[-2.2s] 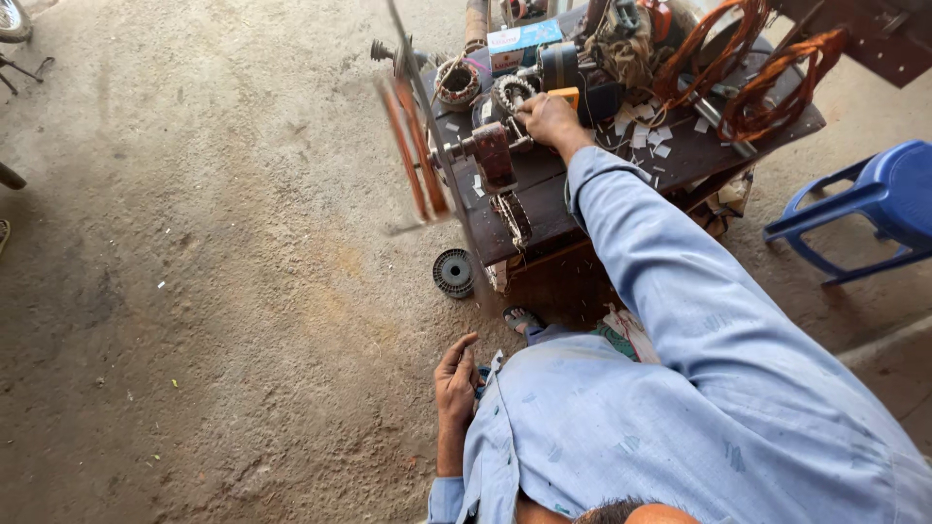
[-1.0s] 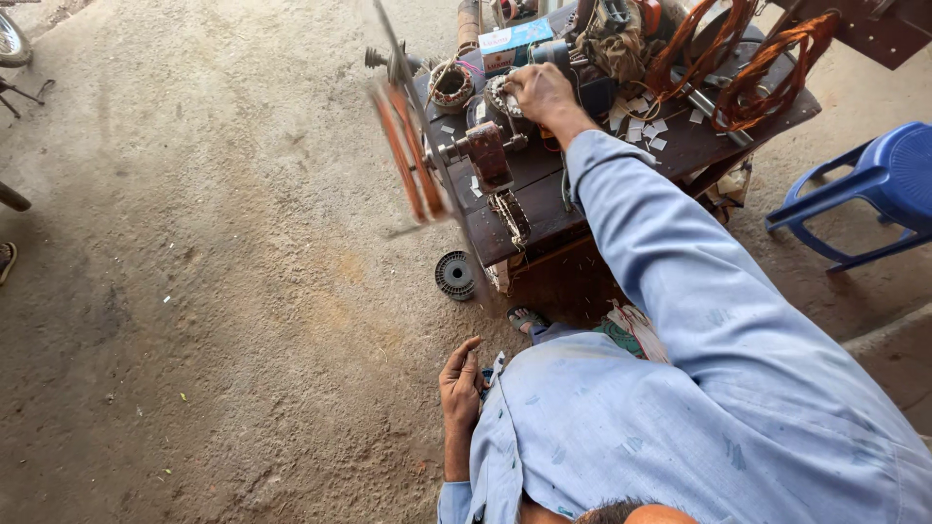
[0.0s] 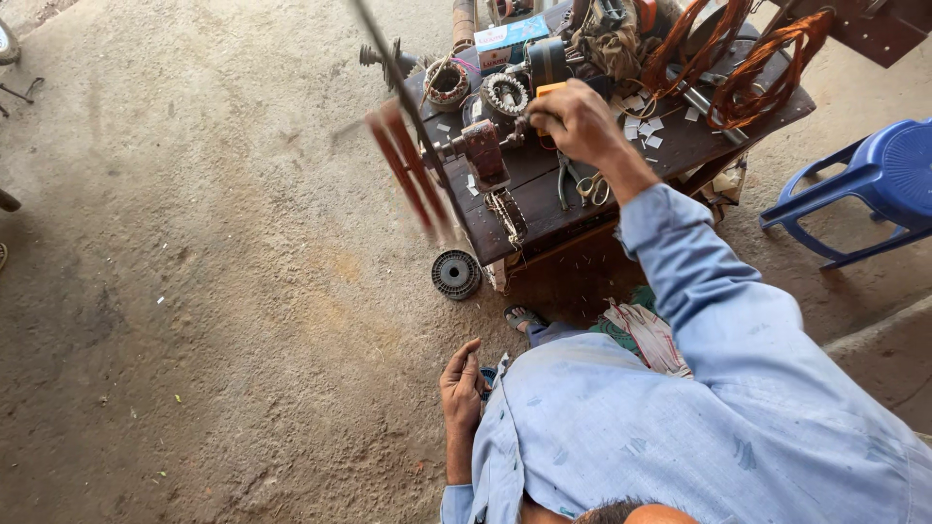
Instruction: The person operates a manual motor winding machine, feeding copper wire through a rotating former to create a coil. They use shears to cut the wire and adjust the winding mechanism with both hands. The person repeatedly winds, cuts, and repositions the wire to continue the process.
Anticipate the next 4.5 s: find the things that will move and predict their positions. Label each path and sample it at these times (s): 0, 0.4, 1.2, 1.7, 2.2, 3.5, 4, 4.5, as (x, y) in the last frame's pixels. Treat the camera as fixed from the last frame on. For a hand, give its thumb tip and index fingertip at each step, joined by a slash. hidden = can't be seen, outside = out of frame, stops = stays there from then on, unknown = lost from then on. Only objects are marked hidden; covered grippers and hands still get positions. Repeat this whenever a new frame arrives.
winding machine crank handle: (526, 121) (507, 92) (536, 173) (504, 88) (519, 149) (508, 129) (533, 185) (506, 91)
winding former with copper coil: (414, 167) (403, 154) (398, 148) (410, 165) (415, 176) (394, 143) (409, 174) (395, 140)
right hand: (530, 121)/(529, 114) (489, 77)/(494, 72) (549, 184)/(546, 173) (499, 75)/(500, 66) (515, 153)/(513, 143) (493, 125)/(495, 118) (544, 193)/(540, 183) (511, 82)/(508, 77)

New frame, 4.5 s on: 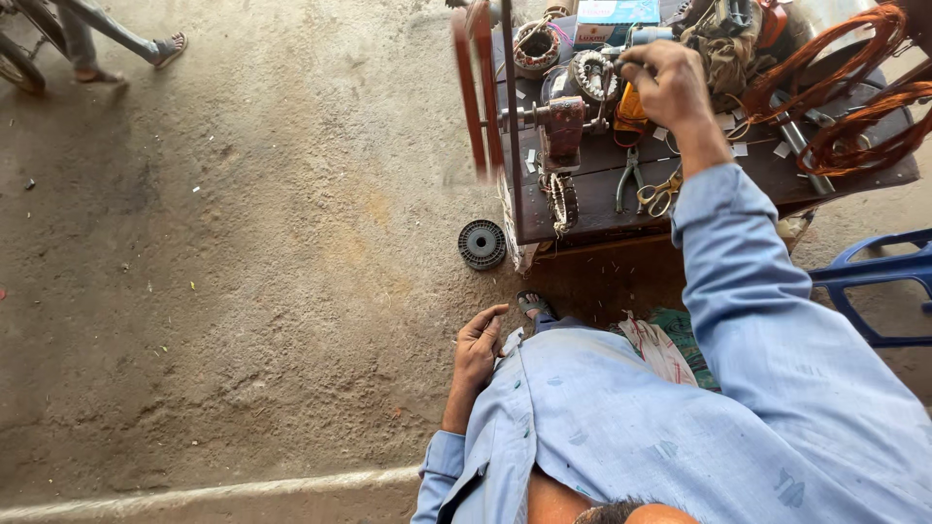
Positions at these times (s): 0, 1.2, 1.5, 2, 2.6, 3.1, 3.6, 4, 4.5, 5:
winding machine crank handle: (610, 70) (613, 139) (609, 71) (598, 121) (612, 157) (601, 68) (595, 137) (608, 164) (609, 68) (597, 126)
winding former with copper coil: (481, 92) (486, 102) (485, 101) (487, 128) (489, 130) (483, 98) (486, 129) (484, 116) (488, 127) (485, 103)
right hand: (619, 62)/(617, 55) (629, 145)/(628, 137) (615, 59)/(615, 49) (595, 116)/(584, 104) (631, 169)/(628, 161) (605, 53)/(604, 45) (586, 142)/(598, 135) (620, 177)/(619, 167) (614, 50)/(613, 42) (594, 133)/(595, 127)

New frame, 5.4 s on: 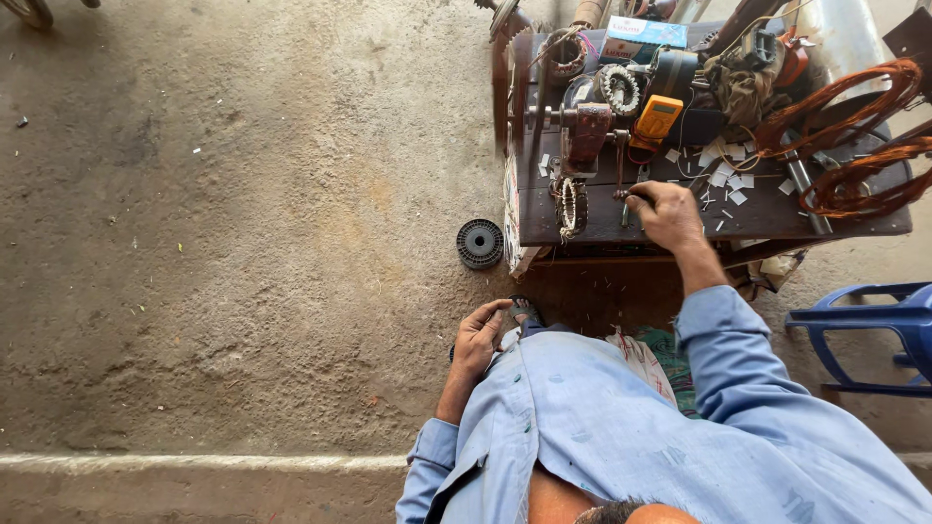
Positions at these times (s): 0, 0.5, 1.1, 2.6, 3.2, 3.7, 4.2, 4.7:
winding machine crank handle: (622, 183) (641, 96) (614, 127) (636, 147) (642, 111) (643, 106) (644, 109) (643, 92)
winding former with copper coil: (510, 87) (510, 99) (506, 128) (515, 99) (511, 101) (513, 87) (513, 87) (516, 113)
right hand: (627, 196)/(629, 188) (655, 87)/(653, 80) (603, 110)/(606, 105) (652, 147)/(653, 140) (658, 105)/(659, 97) (657, 100)/(660, 93) (656, 101)/(660, 92) (657, 88)/(659, 77)

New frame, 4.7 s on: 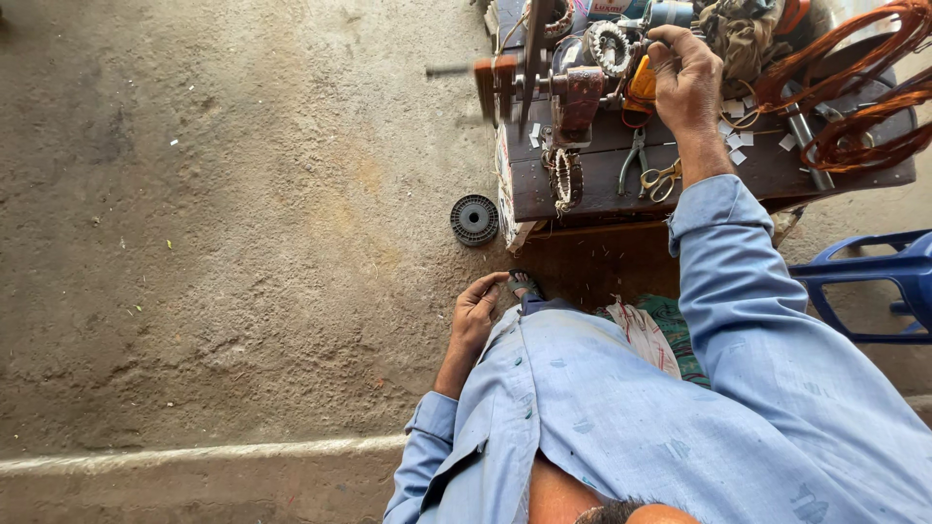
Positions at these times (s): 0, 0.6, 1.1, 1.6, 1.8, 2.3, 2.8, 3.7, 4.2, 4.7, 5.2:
winding machine crank handle: (635, 51) (631, 42) (639, 76) (643, 61) stops
piece of white string: hidden hidden hidden hidden hidden (692, 142) (693, 112) (582, 176) (583, 132) (573, 76) (542, 163)
left hand: (497, 288)/(507, 276) (486, 276)/(495, 262) (486, 278)/(494, 266) (482, 279)/(491, 269) (482, 279)/(490, 272) (487, 269)/(494, 264) (469, 266)/(452, 243) (569, 178)/(572, 144) (531, 151)/(541, 145) (530, 131)/(534, 126) (547, 146)/(550, 130)
right hand: (650, 45)/(653, 32) (646, 36)/(647, 26) (656, 51)/(654, 51) unknown

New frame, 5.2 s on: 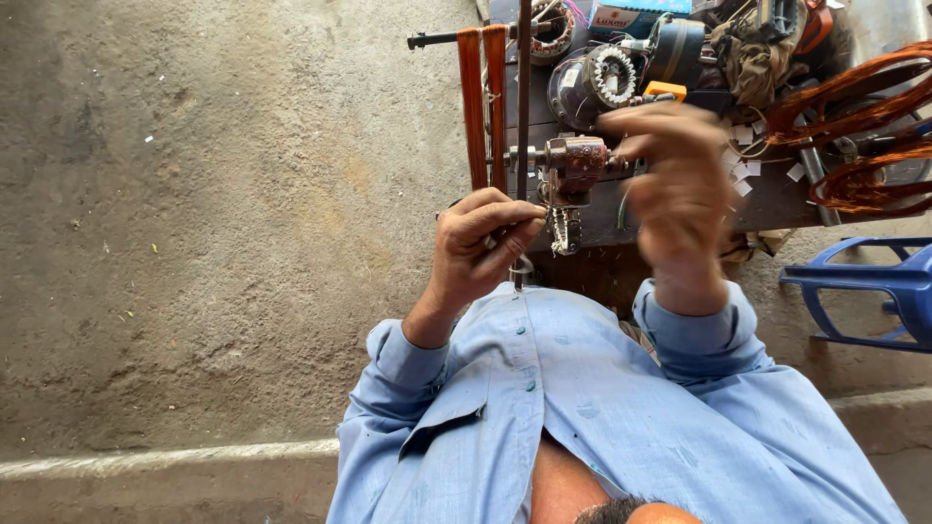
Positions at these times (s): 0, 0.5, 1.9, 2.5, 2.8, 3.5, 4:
piece of white string: (530, 245) (493, 162) (498, 79) (476, 92) (471, 89) (471, 100) (468, 98)
left hand: (536, 226)/(538, 210) (468, 156)/(474, 143) (503, 90)/(506, 70) (436, 96)/(436, 90) (462, 94)/(463, 93) (472, 118)/(464, 111) (465, 109)/(468, 98)
right hand: (627, 190)/(645, 131) (516, 172)/(520, 163) (507, 78)/(515, 70) (520, 114)/(519, 105) (477, 100)/(472, 80) (469, 97)/(474, 90) (476, 105)/(473, 93)

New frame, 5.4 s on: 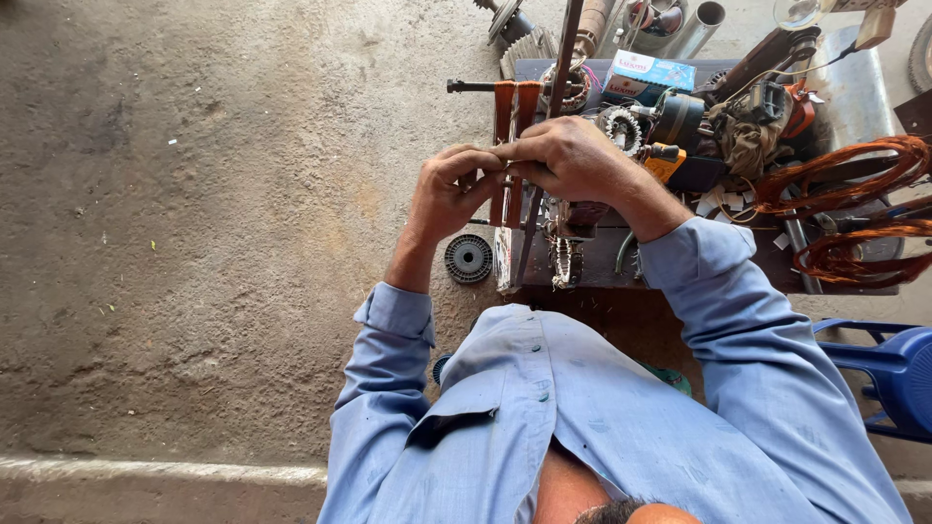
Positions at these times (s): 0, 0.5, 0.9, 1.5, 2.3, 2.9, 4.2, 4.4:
piece of white string: (501, 154) (508, 148) (507, 157) (499, 154) (475, 166) (501, 217) (495, 155) (494, 155)
brass-handled shears: (650, 267) (650, 267) (650, 267) (650, 267) (680, 265) (682, 261) (535, 202) (531, 204)
left hand: (502, 175)/(500, 166) (508, 167)/(502, 150) (489, 159)/(494, 151) (454, 147)/(455, 150) (436, 169)/(437, 168) (452, 170)/(452, 170) (489, 167)/(485, 155) (487, 165)/(484, 153)
right hand: (509, 176)/(493, 155) (513, 148)/(518, 140) (518, 169)/(536, 160) (529, 187)/(548, 187) (640, 274)/(655, 273) (648, 279)/(674, 279) (555, 254)/(557, 263) (545, 256)/(557, 263)

